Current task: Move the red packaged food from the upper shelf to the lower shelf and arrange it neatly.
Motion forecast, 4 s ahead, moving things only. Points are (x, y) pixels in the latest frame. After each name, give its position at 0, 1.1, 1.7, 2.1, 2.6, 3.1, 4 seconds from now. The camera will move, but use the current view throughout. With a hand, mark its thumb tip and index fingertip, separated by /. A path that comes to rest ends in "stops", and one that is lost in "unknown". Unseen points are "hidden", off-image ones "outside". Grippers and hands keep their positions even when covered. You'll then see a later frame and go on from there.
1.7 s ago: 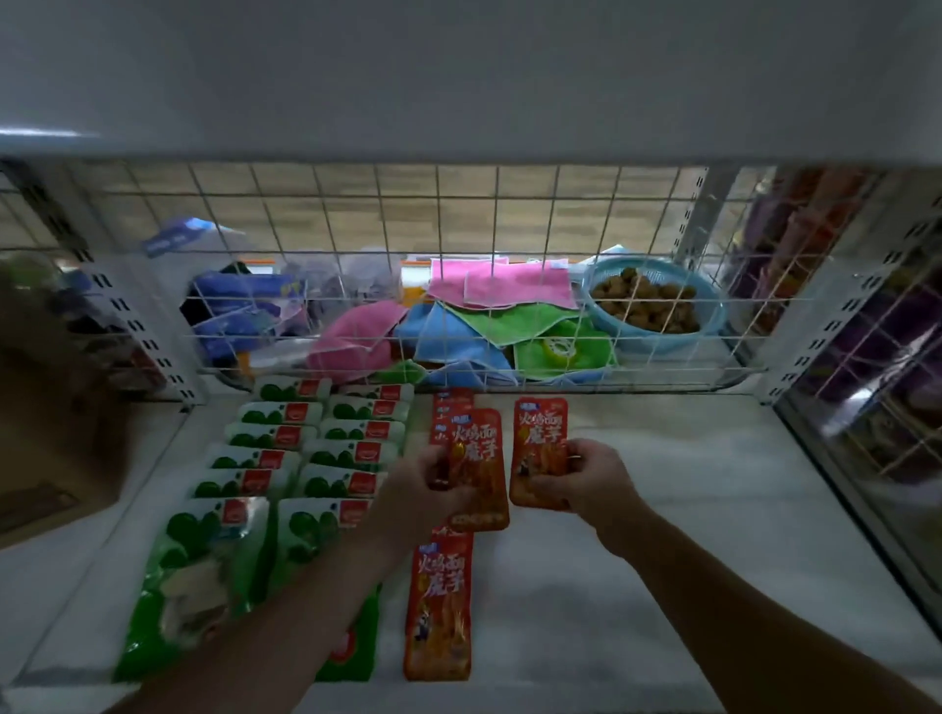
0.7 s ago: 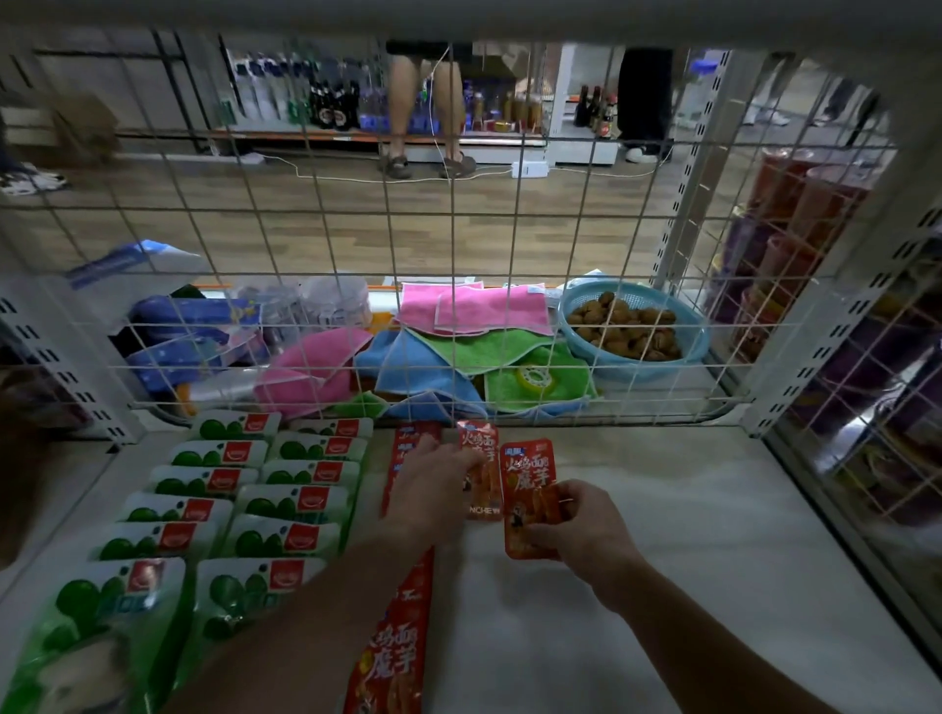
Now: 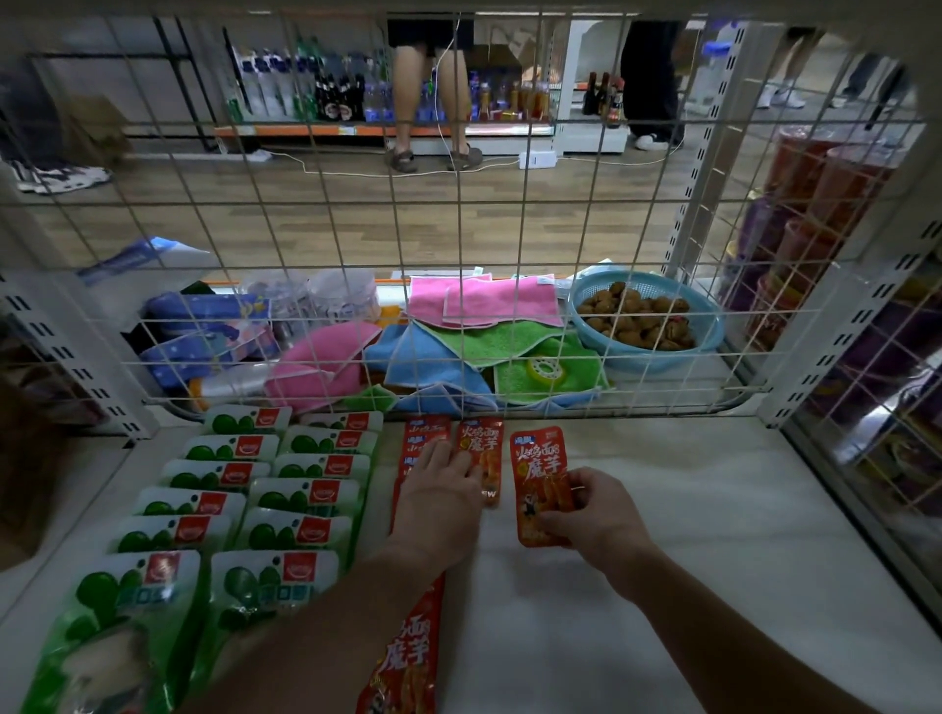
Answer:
red snack packet: (483, 456) (464, 428) (464, 428) (464, 428) hidden hidden hidden
red snack packet: (542, 486) (476, 480) (472, 481) stops
left hand: (479, 483)/(478, 462) (414, 485)/(417, 449) (422, 495)/(421, 454) (428, 503)/(421, 458) (363, 515)/(356, 413) unknown
right hand: (539, 521)/(553, 485) (473, 507)/(486, 477) (470, 496)/(489, 474) (473, 477)/(513, 434) (434, 511)/(492, 398) unknown

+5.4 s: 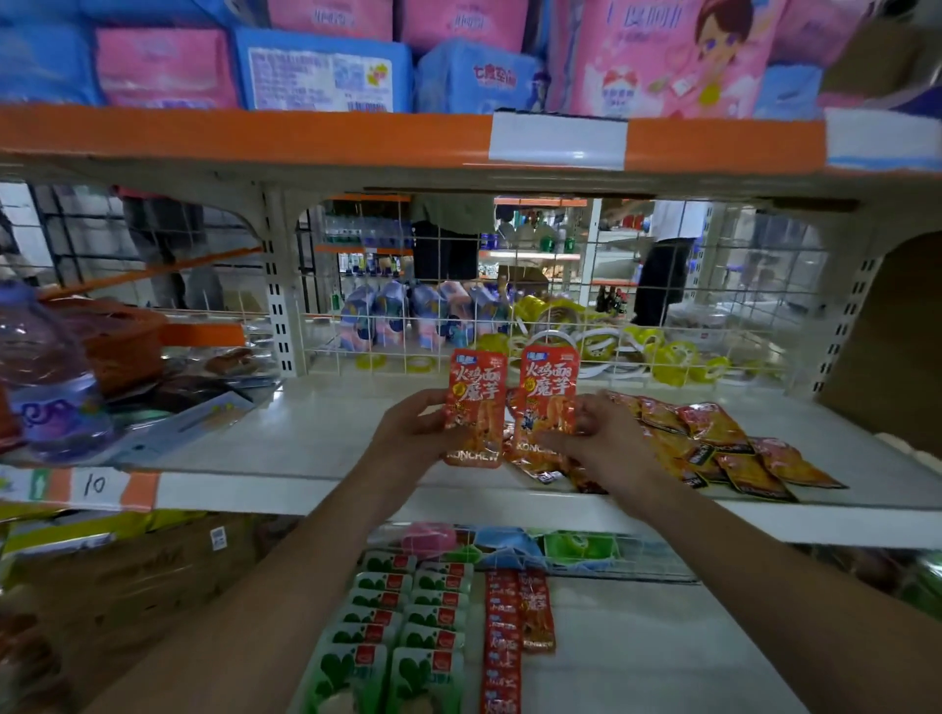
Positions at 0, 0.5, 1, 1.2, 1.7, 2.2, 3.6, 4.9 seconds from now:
red snack packet: (475, 408) (522, 457) (533, 623) (518, 658) (510, 648) (519, 624) (541, 640) (539, 613)
red snack packet: (546, 403) (599, 464) (606, 654) (595, 669) (567, 635) (572, 631) (575, 644) (542, 662)
left hand: (468, 438)/(466, 405) (523, 493)/(511, 438) (536, 680)/(525, 600) (524, 709)/(512, 630) (514, 673)/(496, 625) (520, 648)/(506, 585) (539, 641)/(539, 603) (523, 629)/(511, 594)
right hand: (539, 438)/(550, 423) (593, 509)/(622, 483) (605, 713)/(609, 647) (593, 712)/(599, 664) (571, 669)/(578, 643) (564, 655)/(579, 633) (569, 670)/(583, 646) (535, 652)/(553, 625)

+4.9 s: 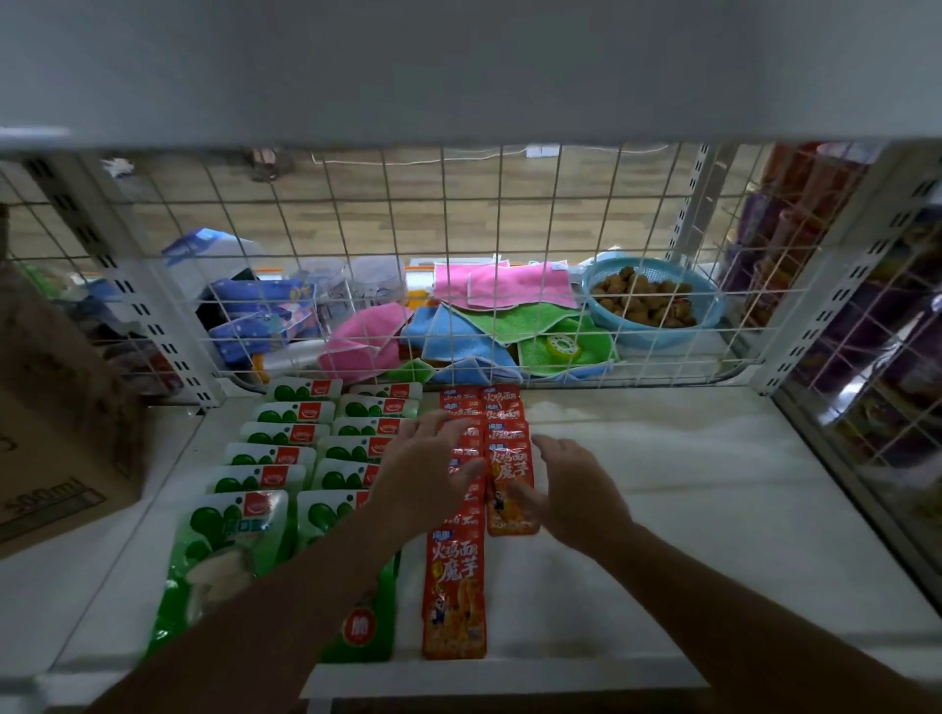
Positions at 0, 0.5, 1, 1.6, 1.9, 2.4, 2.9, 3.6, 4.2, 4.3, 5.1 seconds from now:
red snack packet: hidden hidden hidden hidden hidden outside outside outside hidden hidden (320, 516)
red snack packet: hidden hidden hidden hidden hidden hidden outside outside outside outside (569, 463)
left hand: (483, 454)/(466, 411) (472, 449)/(451, 390) (250, 560)/(292, 295) unknown
right hand: (501, 481)/(527, 445) (510, 461)/(541, 392) (378, 494)/(488, 270) unknown

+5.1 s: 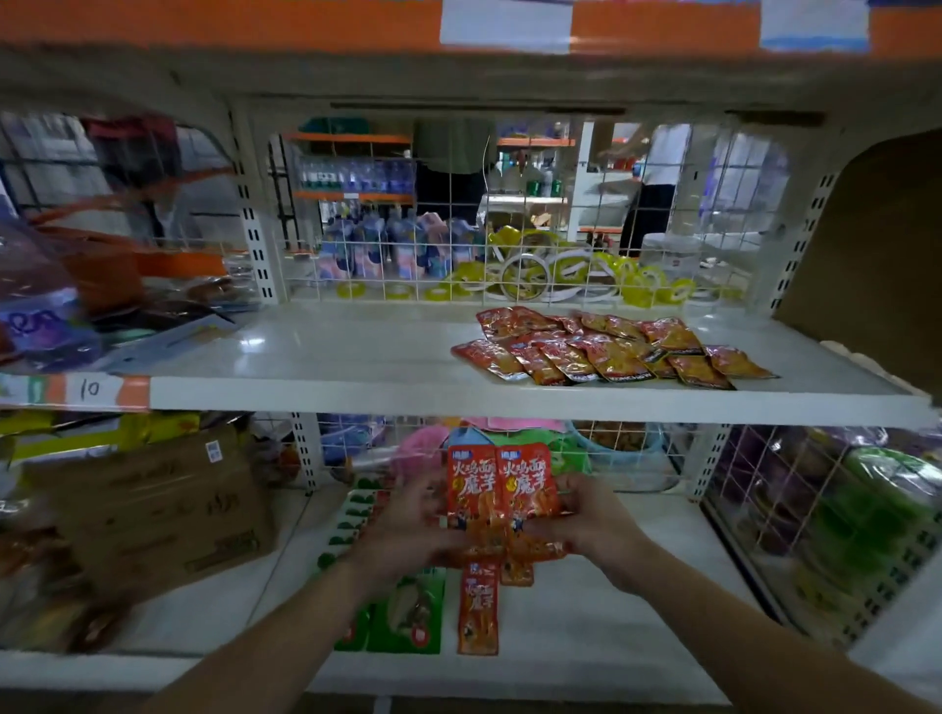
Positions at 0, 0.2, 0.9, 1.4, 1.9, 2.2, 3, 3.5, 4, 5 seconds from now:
red snack packet: (474, 504) (475, 509) (498, 538) (522, 560) (522, 566) (521, 568) (516, 541) (516, 541) (516, 541) hidden
red snack packet: (530, 502) (523, 511) (547, 521) (551, 535) (566, 558) (553, 573) (518, 593) (515, 595) (515, 593) (517, 583)
left hand: (480, 545)/(470, 483) (480, 538)/(468, 488) (500, 554)/(489, 503) (524, 575)/(526, 532) (521, 578)/(522, 536) (515, 577)/(522, 537) (490, 552)/(485, 523) (493, 554)/(487, 523) (486, 558)/(482, 526) (504, 544)/(496, 522)
right hand: (525, 535)/(531, 502) (517, 535)/(522, 505) (537, 538)/(542, 522) (544, 545)/(556, 530) (558, 568)/(571, 548) (546, 583)/(557, 562) (508, 597)/(523, 572) (501, 598)/(513, 576) (508, 597)/(517, 584) (518, 560)/(531, 527)

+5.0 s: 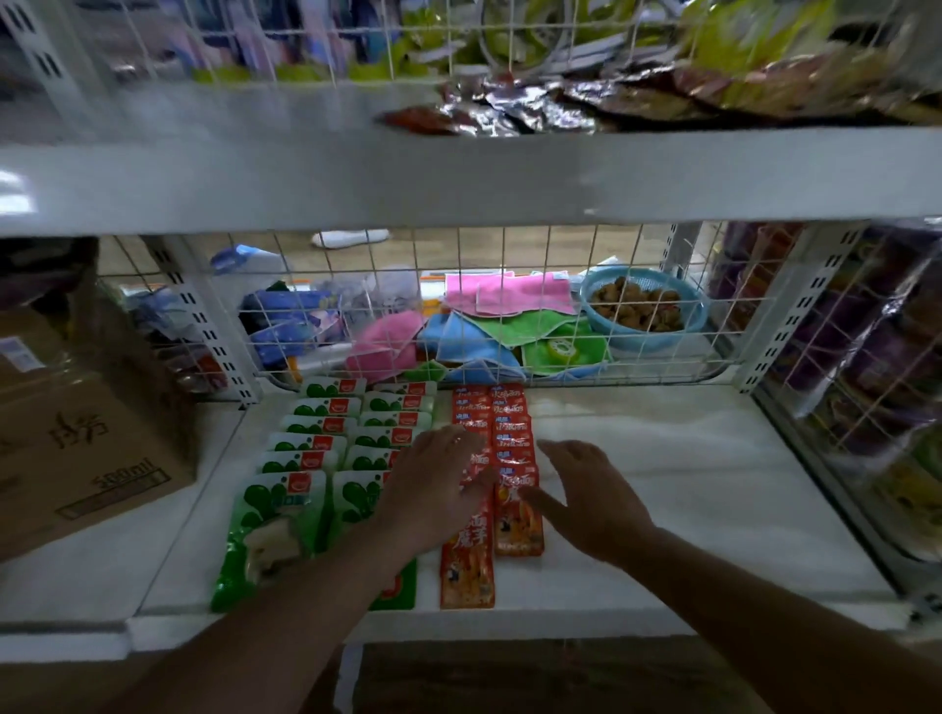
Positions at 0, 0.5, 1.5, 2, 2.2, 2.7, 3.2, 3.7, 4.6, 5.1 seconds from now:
red snack packet: hidden (490, 95) (490, 95) (490, 95) (492, 90) (468, 68) outside outside (449, 299) (461, 480)
red snack packet: hidden hidden hidden hidden hidden (523, 33) outside outside (616, 261) (536, 490)
left hand: (498, 465)/(486, 433) (471, 438)/(458, 370) outside (523, 25)/(422, 106) (527, 61)/(409, 104) (483, 89)/(426, 55) (429, 8)/outside outside (475, 407)/(436, 247) (459, 532)/(454, 454)
right hand: (519, 486)/(537, 436) (509, 458)/(520, 379) outside outside/(565, 34) (550, 28)/(573, 53) (520, 60)/(557, 70) (518, 39)/outside outside (569, 376)/(570, 292) (530, 524)/(537, 471)

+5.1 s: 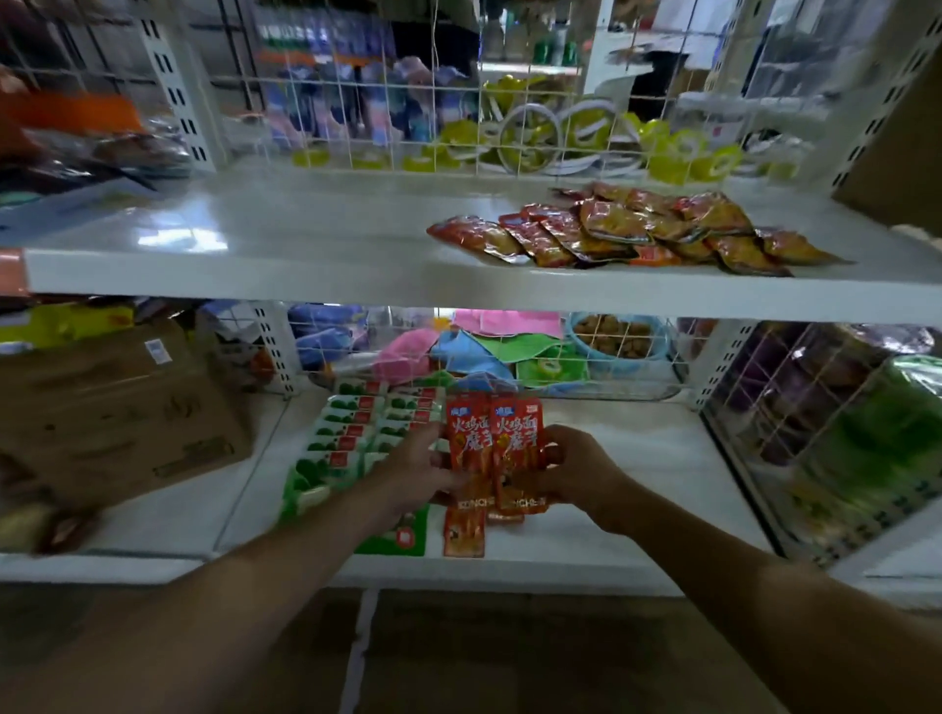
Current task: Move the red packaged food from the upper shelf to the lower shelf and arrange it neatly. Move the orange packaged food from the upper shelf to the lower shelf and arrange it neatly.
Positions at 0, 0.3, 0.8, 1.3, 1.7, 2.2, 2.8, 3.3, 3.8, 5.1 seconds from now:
red snack packet: (471, 453) (473, 439) (495, 473) (509, 498) (503, 498) (507, 465) (507, 465) hidden hidden hidden
red snack packet: (518, 456) (514, 441) (544, 451) (545, 483) (529, 511) (513, 515) stops
left hand: (469, 485)/(466, 438) (470, 464)/(469, 427) (496, 493)/(500, 434) (505, 503)/(512, 451) (503, 505)/(508, 449) (474, 489)/(473, 439) (476, 490)/(475, 441) (484, 474)/(473, 434) (491, 433)/(476, 375) (595, 223)/(551, 243)
right hand: (513, 481)/(520, 450) (513, 469)/(516, 444) (539, 470)/(547, 453) (539, 503)/(545, 478) (523, 530)/(529, 503) (505, 532)/(517, 507) (499, 539)/(507, 511) (517, 492)/(543, 439) (510, 446)/(532, 380) (612, 202)/(646, 202)

